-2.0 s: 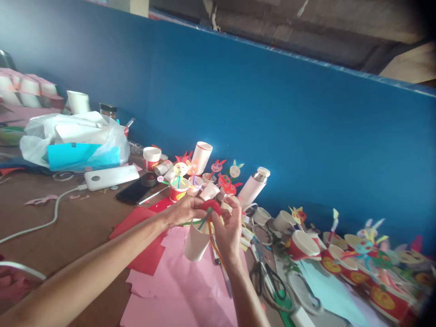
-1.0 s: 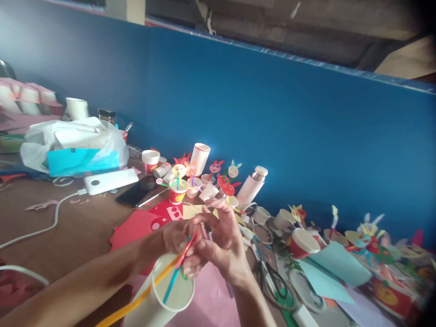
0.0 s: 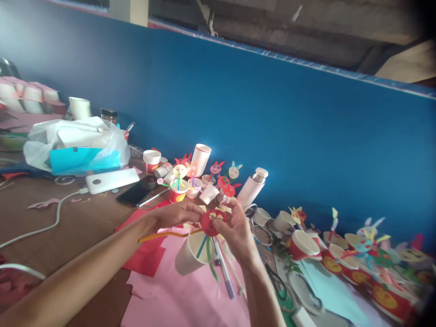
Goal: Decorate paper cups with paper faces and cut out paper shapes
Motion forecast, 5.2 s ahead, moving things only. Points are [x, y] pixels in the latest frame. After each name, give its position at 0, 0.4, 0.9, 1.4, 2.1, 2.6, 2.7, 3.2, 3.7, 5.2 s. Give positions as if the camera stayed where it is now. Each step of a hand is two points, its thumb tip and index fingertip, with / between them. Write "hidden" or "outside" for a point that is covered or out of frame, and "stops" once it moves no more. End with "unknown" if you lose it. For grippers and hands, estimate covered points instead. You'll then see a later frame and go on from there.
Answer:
white paper cup with straws and a red paper face: [195, 252] [198, 250] [197, 254] [194, 259] [194, 254] [191, 251] [190, 250] [189, 252] [189, 254] [211, 240]
left hand: [204, 222]/[211, 227] [206, 232]/[210, 233] [209, 229]/[213, 232] [207, 234]/[209, 236] [208, 233]/[208, 236] [207, 230]/[206, 233] [206, 230]/[205, 233] [204, 232]/[205, 235] [205, 233]/[202, 236] [221, 231]/[227, 218]
right hand: [214, 219]/[221, 205] [214, 218]/[221, 205] [213, 218]/[220, 205] [211, 220]/[217, 207] [210, 219]/[216, 207] [225, 208]/[228, 204] [221, 211]/[227, 205] [209, 218]/[216, 208] [209, 223]/[213, 211] [230, 210]/[238, 204]

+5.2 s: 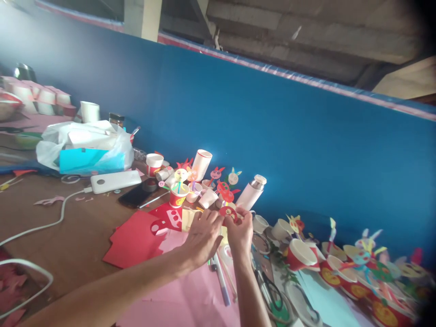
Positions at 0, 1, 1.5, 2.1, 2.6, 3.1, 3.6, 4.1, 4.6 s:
white paper cup with straws and a red paper face: [209, 243] [214, 240] [211, 237] [205, 248] [203, 252] [200, 244] stops
left hand: [219, 235]/[225, 222] [227, 218]/[227, 221] [222, 212]/[222, 210] [215, 220]/[216, 220] [215, 223]/[219, 222] [211, 217]/[210, 219] [210, 219]/[208, 222] [211, 221]/[210, 228] [213, 221]/[207, 230]
right hand: [228, 215]/[236, 209] [232, 214]/[240, 211] [242, 207]/[247, 205] [219, 214]/[228, 205] [218, 217]/[228, 205] [232, 209]/[231, 211] [219, 216]/[223, 225] [214, 218]/[218, 227] [213, 218]/[217, 226]

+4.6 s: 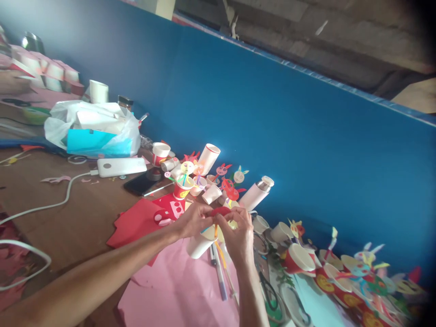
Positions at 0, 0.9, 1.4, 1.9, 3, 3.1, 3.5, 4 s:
white paper cup with straws and a red paper face: [202, 242] [201, 244] [201, 254] stops
right hand: [219, 215]/[222, 224] [219, 215]/[223, 225] [220, 217]/[224, 225] [221, 215]/[225, 224] [224, 215]/[226, 212] [224, 215]/[224, 214] stops

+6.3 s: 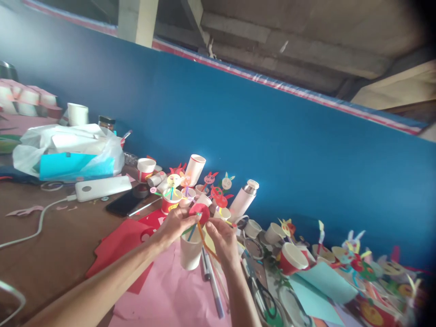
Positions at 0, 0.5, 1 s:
white paper cup with straws and a red paper face: [191, 247] [193, 250] [191, 257]
left hand: [203, 217]/[204, 216] [205, 226]/[204, 228] [201, 221]/[202, 223]

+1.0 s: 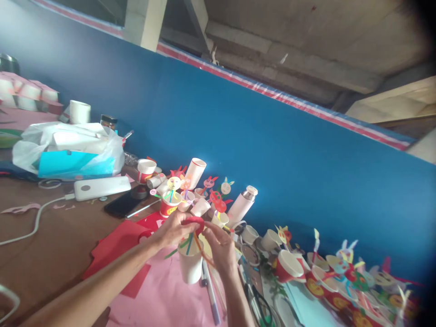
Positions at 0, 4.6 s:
black-handled scissors: [253, 294] [175, 234]
right hand: [208, 227]/[204, 224] [184, 243]/[178, 239]

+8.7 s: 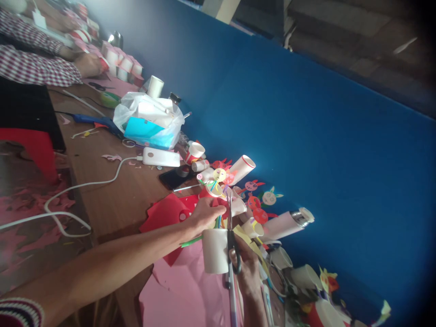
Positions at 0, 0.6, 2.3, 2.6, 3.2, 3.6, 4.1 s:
white paper cup with straws and a red paper face: [216, 249] [215, 251] [212, 252] [218, 237] [210, 229] [217, 236] [225, 253]
black-handled scissors: [231, 236] [231, 239] [239, 237] [242, 240] [217, 276] [230, 295] [230, 295]
left hand: [227, 210]/[218, 215] [225, 212]/[217, 215] [229, 213]/[225, 216] [229, 200]/[226, 202] [230, 194]/[224, 198] [240, 199]/[232, 206] [256, 209]/[246, 217]
right hand: [230, 248]/[228, 231] [232, 250]/[226, 235] [238, 251]/[231, 235] [241, 258]/[239, 241] [217, 293]/[216, 278] [242, 267]/[236, 259] [251, 229]/[246, 219]

